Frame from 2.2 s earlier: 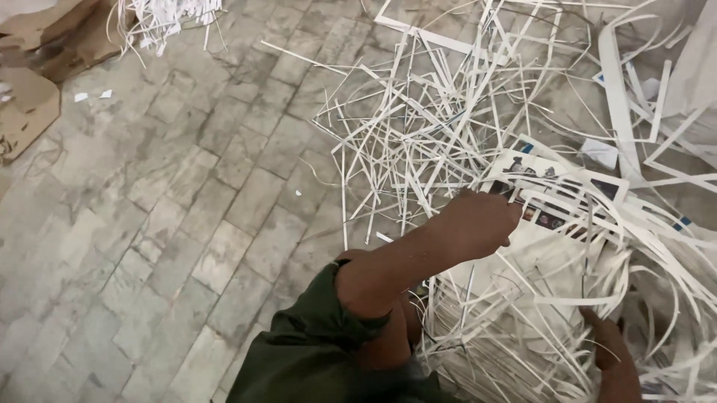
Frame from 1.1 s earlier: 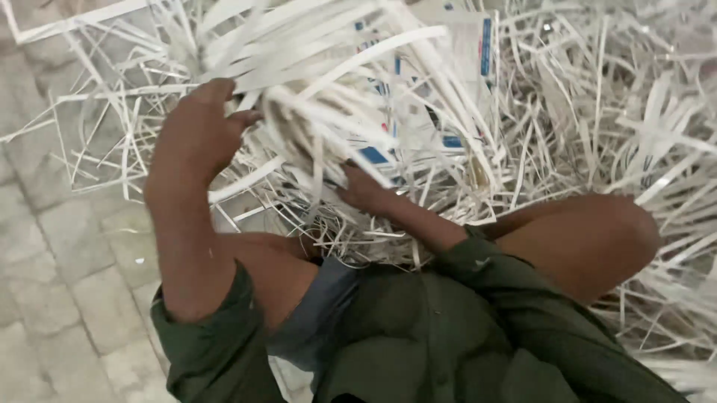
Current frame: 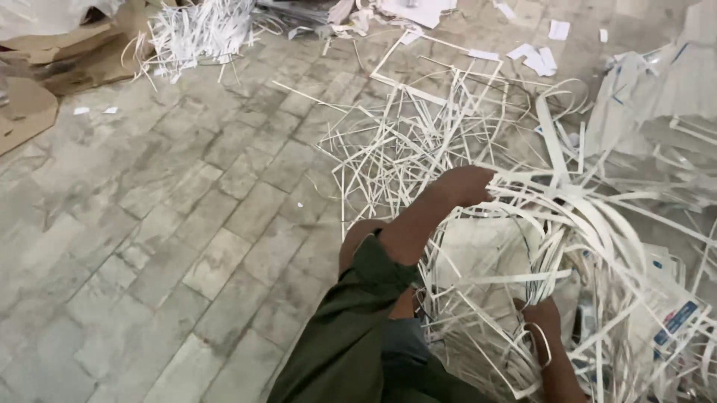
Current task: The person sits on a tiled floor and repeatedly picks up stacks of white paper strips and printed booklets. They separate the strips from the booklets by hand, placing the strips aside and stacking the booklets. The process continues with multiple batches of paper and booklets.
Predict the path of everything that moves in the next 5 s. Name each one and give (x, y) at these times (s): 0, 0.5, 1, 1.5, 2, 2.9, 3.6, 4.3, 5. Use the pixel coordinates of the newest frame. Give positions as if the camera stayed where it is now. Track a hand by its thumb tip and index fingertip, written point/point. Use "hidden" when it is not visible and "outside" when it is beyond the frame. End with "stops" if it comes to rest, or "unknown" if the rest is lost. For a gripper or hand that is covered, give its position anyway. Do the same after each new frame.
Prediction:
stack of printed paper sheets: (504, 252) (520, 257) (531, 239) (581, 206) (562, 277) (563, 287) (558, 283) (554, 280) (535, 284)
left hand: (491, 199)/(492, 178) (486, 206)/(476, 188) (453, 208)/(454, 219) (468, 199)/(466, 200) (488, 247)/(491, 245) (494, 263)/(500, 253) (490, 265)/(494, 244) (482, 270)/(492, 254) (487, 270)/(492, 241)
right hand: (513, 304)/(533, 297) (518, 303)/(535, 313) (554, 337)/(572, 332) (586, 347)/(609, 340) (609, 379)/(620, 375) (610, 367)/(617, 357) outside (540, 288)/(597, 243) (554, 291)/(575, 279)

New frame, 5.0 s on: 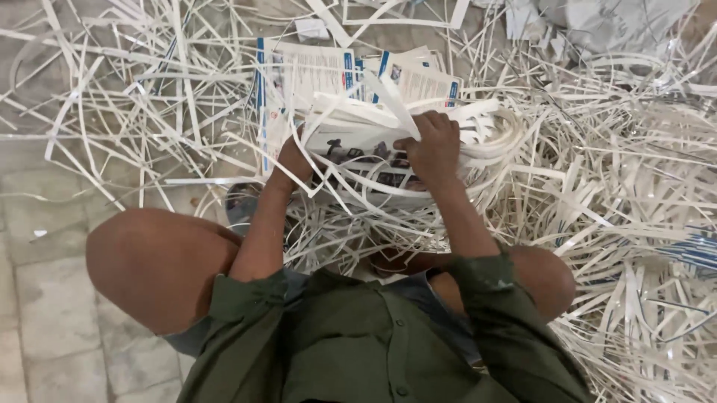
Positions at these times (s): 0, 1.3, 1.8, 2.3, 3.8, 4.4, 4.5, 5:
stack of printed paper sheets: (375, 151) (392, 169) (402, 165) (403, 166) (416, 166) (389, 151) (398, 156) (396, 176)
left hand: (330, 161)/(318, 128) (337, 175)/(341, 155) (354, 158)/(355, 139) (351, 153)/(347, 142) (390, 189)/(399, 163) (351, 167)/(361, 148) (367, 191)/(376, 165) (360, 184)/(350, 153)
right hand: (393, 150)/(404, 129) (473, 175)/(478, 157) (455, 180)/(467, 159) (450, 181)/(463, 157) (441, 174)/(473, 164) (426, 169)/(452, 152) (427, 162)/(443, 155) (447, 189)/(454, 177)

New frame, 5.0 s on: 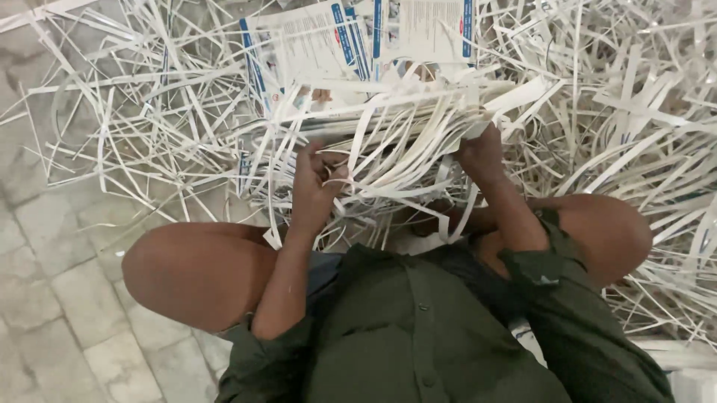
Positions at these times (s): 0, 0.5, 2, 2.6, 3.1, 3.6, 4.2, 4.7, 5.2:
stack of printed paper sheets: (387, 146) (368, 134) (398, 139) (380, 128) (377, 132) (382, 147) (385, 148) (382, 150) (387, 146)
left hand: (344, 170)/(326, 140) (320, 144)/(324, 125) (355, 144)/(357, 134) (360, 140)/(359, 131) (357, 135)/(358, 130) (365, 132)/(369, 114) (367, 136)/(369, 124) (368, 146)/(369, 131) (363, 147)/(371, 130)
right hand: (452, 139)/(456, 123) (448, 132)/(442, 118) (494, 127)/(502, 108) (391, 179)/(389, 136) (421, 154)/(408, 142) (416, 213)/(416, 203) (411, 257)/(406, 230) (436, 150)/(414, 128) (486, 116)/(477, 90)

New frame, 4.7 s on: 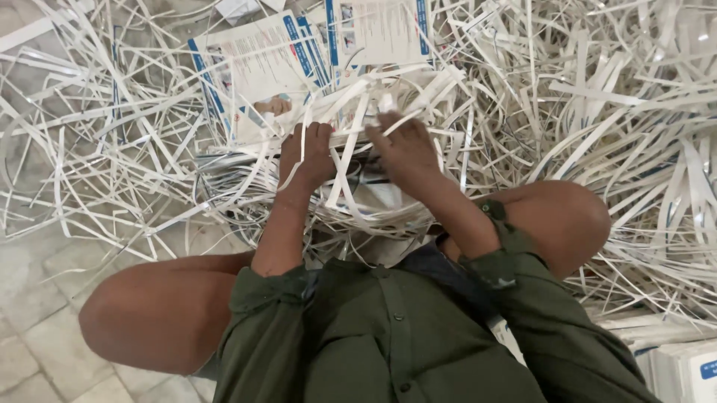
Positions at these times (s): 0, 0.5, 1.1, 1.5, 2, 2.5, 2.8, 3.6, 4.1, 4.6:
stack of printed paper sheets: (342, 151) (346, 147) (345, 145) (343, 148) (345, 148) (345, 147) (339, 149) (329, 160) (344, 164) (337, 161)
left hand: (328, 148)/(327, 133) (323, 149)/(329, 132) (329, 142)/(327, 139) (332, 139)/(324, 141) (335, 133)/(323, 137) (337, 131)/(327, 136) (331, 135)/(324, 135) (196, 156)/(165, 149) (337, 195)/(346, 150) (319, 183)/(319, 175)
right hand: (394, 146)/(369, 127) (439, 107)/(426, 83) (400, 150)/(400, 119) (395, 146)/(394, 117) (448, 115)/(449, 101) (370, 164)/(356, 136) (357, 163)/(357, 150) (363, 156)/(358, 149) (355, 170)/(362, 160) (367, 157)/(346, 139)

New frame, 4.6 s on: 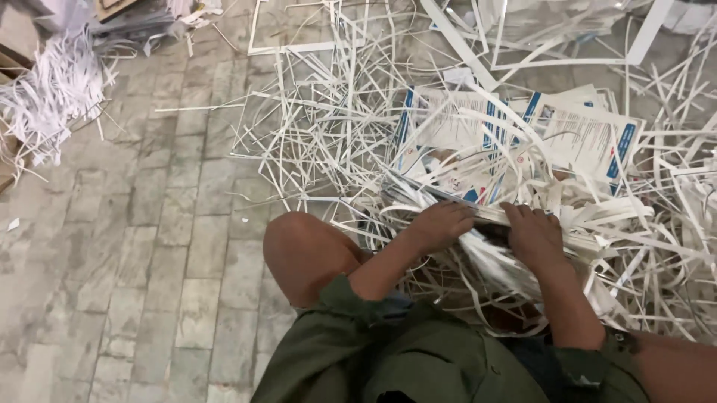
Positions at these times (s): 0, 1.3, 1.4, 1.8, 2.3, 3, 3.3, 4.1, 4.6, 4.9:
stack of printed paper sheets: (487, 218) (476, 209) (478, 208) (479, 231) (481, 220) (484, 213) (479, 208) (499, 215) (490, 210) (489, 221)
left hand: (462, 227)/(466, 221) (437, 232)/(442, 213) (452, 216)/(450, 205) (446, 231)/(449, 230) (463, 243)/(468, 244) (465, 214)/(473, 196) (452, 201)/(461, 193) (481, 217)/(491, 197) (477, 213)/(481, 197) (462, 217)/(467, 207)
right hand: (517, 230)/(505, 205) (513, 221)/(508, 203) (513, 224)/(509, 206) (516, 245)/(512, 226) (507, 241)/(509, 199) (513, 240)/(501, 221) (542, 274)/(538, 266) (505, 246)/(511, 211) (613, 263)/(615, 233) (509, 236)/(506, 212)

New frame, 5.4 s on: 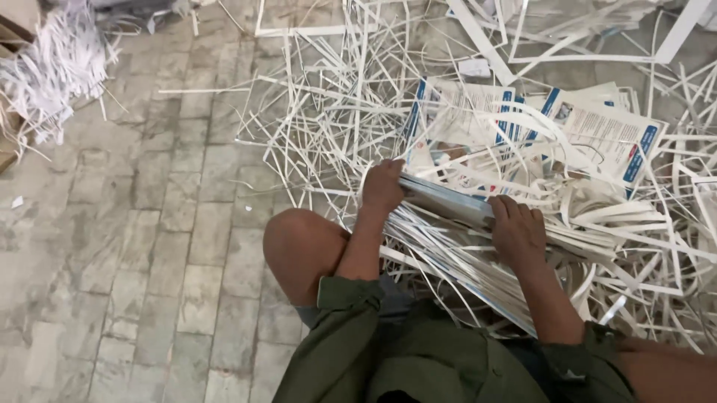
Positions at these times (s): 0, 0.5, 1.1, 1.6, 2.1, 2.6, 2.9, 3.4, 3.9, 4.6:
stack of printed paper sheets: (482, 213) (484, 216) (530, 190) (577, 198) (556, 197) (566, 191) (590, 183) (549, 202) (551, 200) (559, 187)
left hand: (407, 184)/(405, 161) (413, 198)/(397, 168) (498, 181)/(491, 149) (563, 208)/(571, 186) (520, 169)/(525, 160) (356, 170)/(346, 158) (450, 161)/(451, 116) (485, 190)/(482, 160) (473, 190)/(466, 163) (471, 177)/(467, 163)
right hand: (491, 219)/(492, 196) (479, 223)/(490, 203) (555, 221)/(581, 214) (547, 221)/(572, 199) (558, 223)/(581, 210) (603, 239)/(632, 225) (611, 232)/(637, 223) (587, 242)/(614, 225) (583, 231)/(607, 215) (594, 220)/(623, 201)

